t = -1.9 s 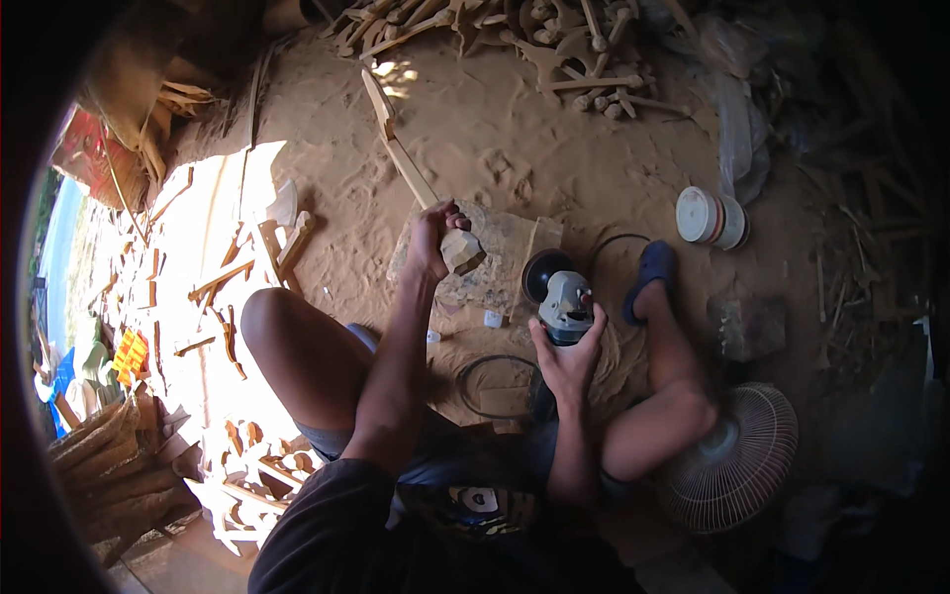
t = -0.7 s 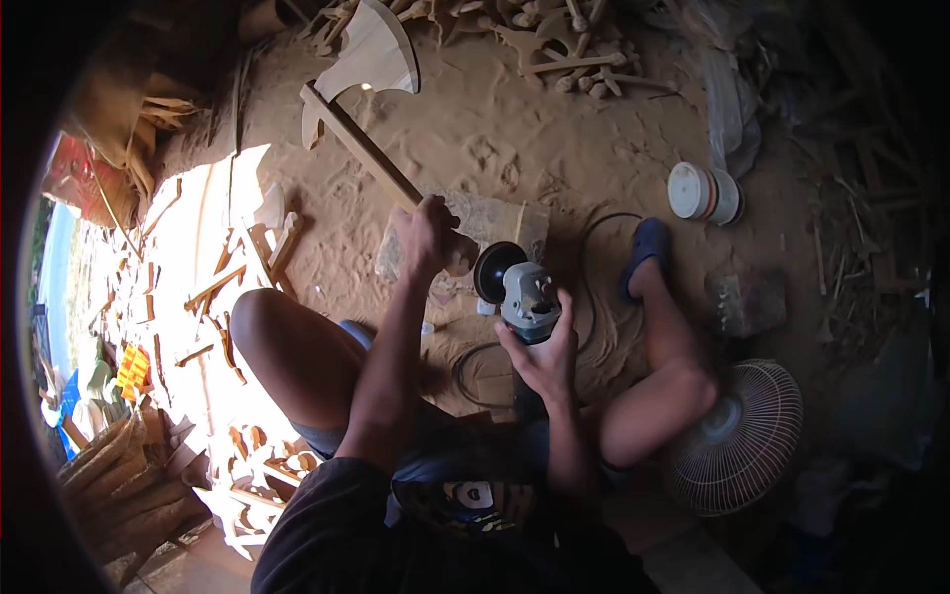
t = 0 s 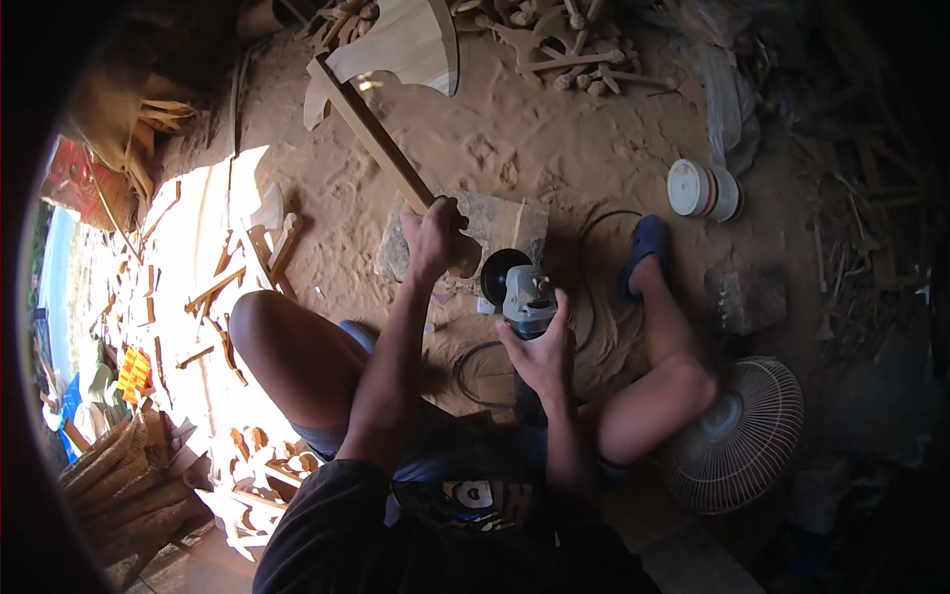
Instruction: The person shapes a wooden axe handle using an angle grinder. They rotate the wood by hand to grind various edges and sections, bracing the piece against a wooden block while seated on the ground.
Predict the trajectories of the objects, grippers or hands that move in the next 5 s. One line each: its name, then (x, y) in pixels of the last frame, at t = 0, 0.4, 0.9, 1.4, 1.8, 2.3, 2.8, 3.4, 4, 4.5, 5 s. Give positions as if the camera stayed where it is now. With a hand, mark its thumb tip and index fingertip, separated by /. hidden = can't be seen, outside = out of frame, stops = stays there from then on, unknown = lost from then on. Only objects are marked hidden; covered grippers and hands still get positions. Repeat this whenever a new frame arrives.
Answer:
wooden axe: (380, 146) (381, 181) (391, 172) (397, 170) (387, 164) (515, 228) (510, 261) (502, 243) (495, 245) (483, 257) (473, 265)
angle grinder: (528, 309) (544, 302) (525, 306) (532, 308) (589, 304) (626, 308) (617, 297) (466, 289) (453, 289) (534, 241) (503, 253)
left hand: (448, 199)/(446, 205) (401, 190)/(394, 215) (430, 191)/(423, 205) (442, 197)/(434, 210) (431, 212)/(427, 220) (481, 280)/(474, 275) (446, 279)/(426, 269) (402, 282)/(411, 299) (407, 285)/(408, 297) (411, 283)/(415, 300) (407, 290)/(407, 310)
right hand: (502, 325)/(554, 288) (516, 318)/(570, 284) (493, 330)/(550, 287) (499, 329)/(558, 291) (562, 305)/(616, 287) (606, 308)/(653, 293) (594, 294)/(649, 279) (465, 312)/(481, 254) (448, 311)/(466, 258) (520, 259)/(553, 215) (498, 274)/(519, 226)

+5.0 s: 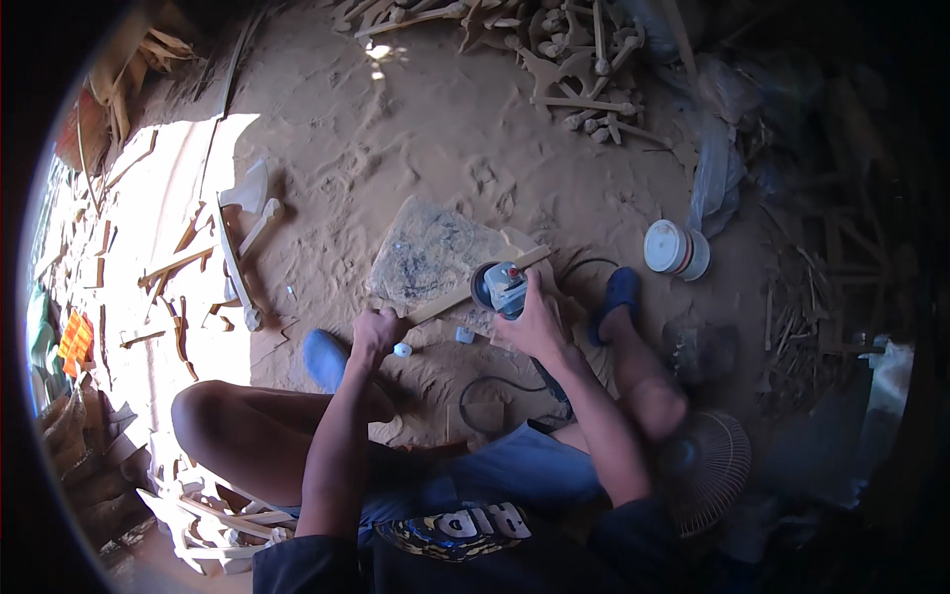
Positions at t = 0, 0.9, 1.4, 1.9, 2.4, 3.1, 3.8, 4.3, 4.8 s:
wooden axe: (462, 294) (449, 288) (440, 280) (474, 277) (450, 290) (446, 297) (472, 286) (484, 300) (494, 297)
angle grinder: (509, 296) (526, 270) (530, 258) (602, 263) (556, 282) (522, 277) (642, 266) (627, 272) (461, 334)
left hand: (390, 308)/(387, 328) (387, 317)/(375, 333) (372, 308)/(369, 327) (408, 327)/(403, 309) (392, 347)/(388, 339) (396, 352)/(394, 346) (409, 350)/(421, 314) (400, 312)/(411, 322) (402, 332)/(398, 341)
right hand: (502, 316)/(528, 271) (520, 290)/(553, 253) (529, 275)/(559, 245) (586, 265)/(625, 253) (544, 302)/(587, 264) (514, 294)/(548, 256) (632, 264)/(671, 254) (602, 278)/(651, 253) (457, 359)/(478, 302)

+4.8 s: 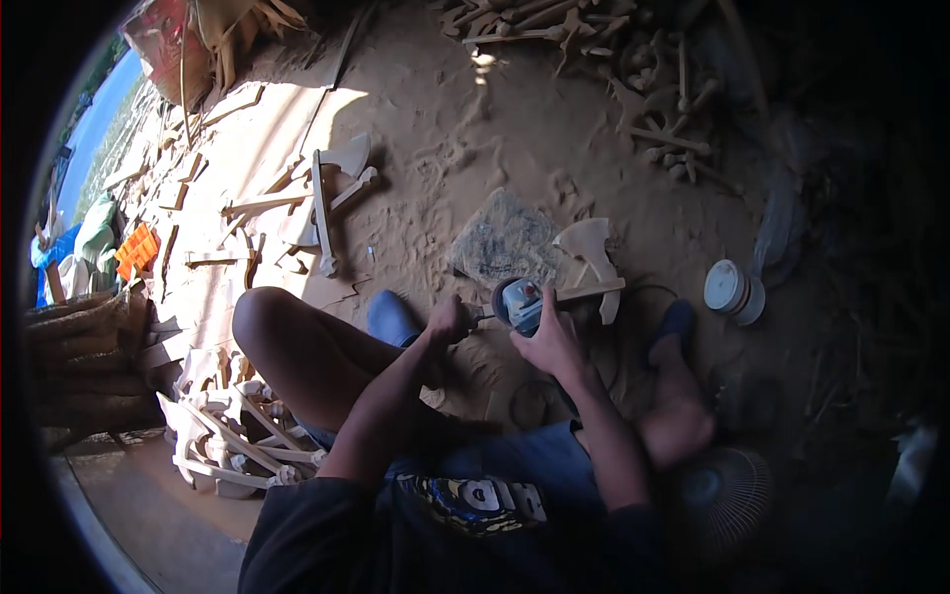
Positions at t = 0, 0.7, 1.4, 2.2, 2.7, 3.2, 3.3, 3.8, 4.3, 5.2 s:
wooden axe: (561, 296) (523, 304) (518, 298) (524, 296) (540, 297) (524, 291) (534, 295) (574, 278) (579, 303) (528, 155)
angle grinder: (527, 312) (558, 305) (562, 301) (575, 298) (635, 299) (652, 296) (672, 308) (736, 334) (733, 331) (686, 314)
left hand: (470, 309)/(464, 317) (467, 297)/(469, 316) (461, 294)/(458, 311) (449, 287)/(454, 313) (453, 286)/(458, 312) (442, 295)/(447, 307) (447, 298)/(454, 316) (550, 299)/(554, 287) (585, 281)/(598, 278) (533, 219)/(531, 214)
right hand: (518, 334)/(548, 288) (549, 320)/(580, 286) (554, 319)/(589, 279) (569, 318)/(606, 283) (620, 302)/(659, 286) (638, 296)/(676, 285) (658, 308)/(697, 302) (740, 320)/(749, 324) (735, 324)/(740, 320) (672, 308)/(701, 301)

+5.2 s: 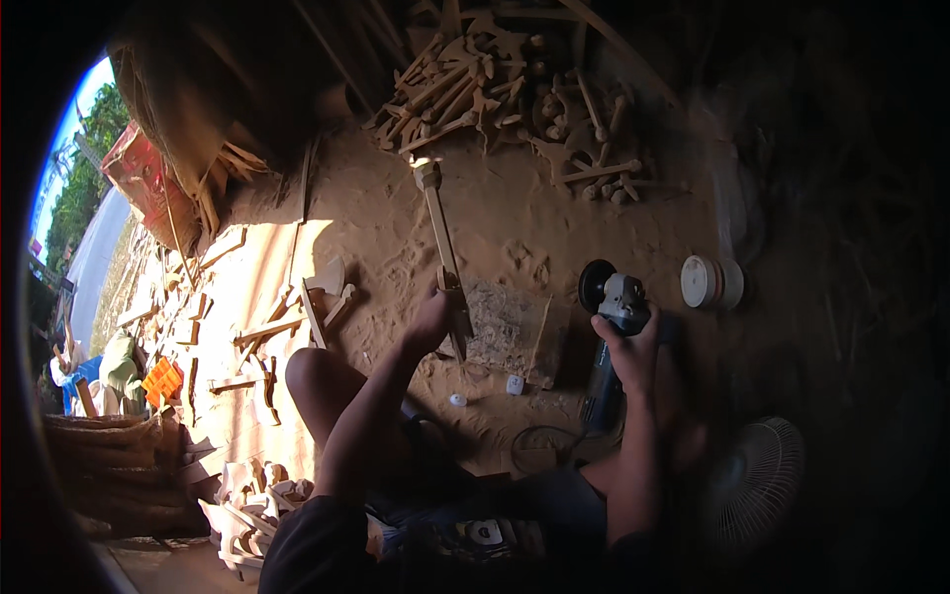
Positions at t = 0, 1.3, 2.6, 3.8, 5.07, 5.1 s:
wooden axe: (442, 242) (463, 284) (464, 277) (466, 278) (510, 310) (509, 308)
angle grinder: (619, 319) (522, 366) (514, 345) (517, 354) (539, 346) (536, 345)
left hand: (462, 292)/(461, 288) (479, 311)/(476, 301) (482, 312)/(483, 306) (480, 315)/(483, 308) (488, 306)/(501, 297) (488, 304)/(501, 294)
right hand: (599, 319)/(632, 302) (518, 383)/(542, 341) (504, 360)/(526, 316) (513, 373)/(536, 329) (529, 363)/(553, 317) (524, 365)/(549, 318)

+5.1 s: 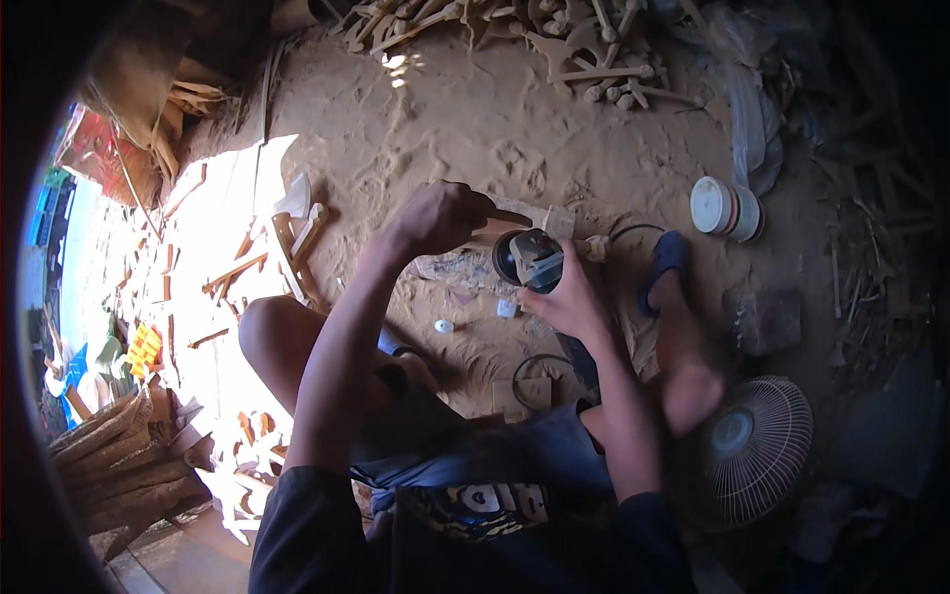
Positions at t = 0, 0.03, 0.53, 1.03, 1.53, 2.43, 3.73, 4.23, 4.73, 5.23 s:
wooden axe: (505, 227) (503, 225) (519, 232) (518, 231) (506, 234) (495, 233) (459, 256) (459, 262) (459, 253) (458, 252)
angle grinder: (540, 270) (536, 269) (509, 269) (503, 269) (571, 256) (600, 255) (490, 254) (493, 263) (495, 255) (488, 248)
left hand: (476, 223)/(492, 211) (476, 221)/(492, 207) (492, 212)/(488, 206) (490, 210)/(486, 208) (488, 210)/(491, 208) (398, 155)/(409, 172) (435, 169)/(431, 192) (436, 169)/(431, 191) (424, 165)/(420, 187) (423, 167)/(421, 190)
right hand: (527, 292)/(556, 235) (522, 294)/(551, 236) (490, 288)/(528, 236) (484, 290)/(526, 237) (554, 261)/(598, 234) (581, 268)/(632, 226) (484, 277)/(508, 226) (485, 285)/(512, 235) (487, 280)/(515, 229) (484, 275)/(507, 222)

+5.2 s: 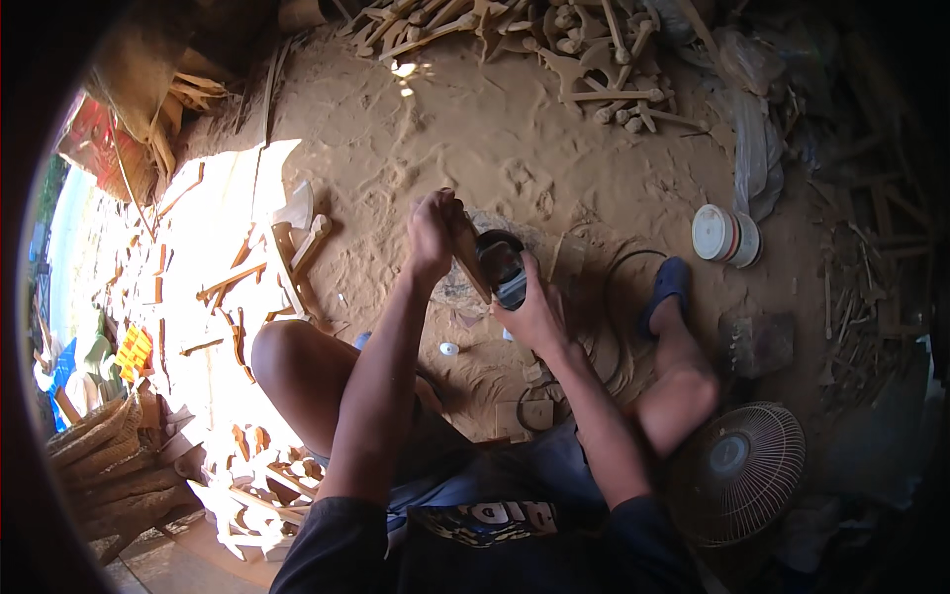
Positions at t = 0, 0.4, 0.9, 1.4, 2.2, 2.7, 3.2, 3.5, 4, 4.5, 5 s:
wooden axe: (479, 282) (481, 282) (479, 280) (483, 286) (470, 282) (480, 276) (464, 290) (470, 304) (508, 331) (500, 326) (502, 321)
angle grinder: (506, 276) (513, 298) (509, 280) (515, 288) (520, 294) (597, 297) (635, 295) (621, 293) (602, 294) (534, 284) (537, 278)
left hand: (446, 192)/(443, 216) (448, 188)/(441, 207) (445, 188)/(443, 207) (454, 187)/(451, 207) (438, 192)/(426, 208) (430, 168)/(441, 188) (454, 190)/(460, 225) (475, 210)/(484, 242) (473, 212)/(499, 249) (504, 266)/(493, 251) (500, 250)/(476, 221)
right hand: (500, 303)/(526, 251) (505, 324)/(532, 271) (505, 307)/(528, 253) (510, 315)/(531, 263) (505, 315)/(526, 266) (573, 318)/(607, 272) (611, 306)/(654, 267) (600, 307)/(644, 267) (580, 312)/(626, 269) (518, 312)/(556, 260) (522, 304)/(558, 257)

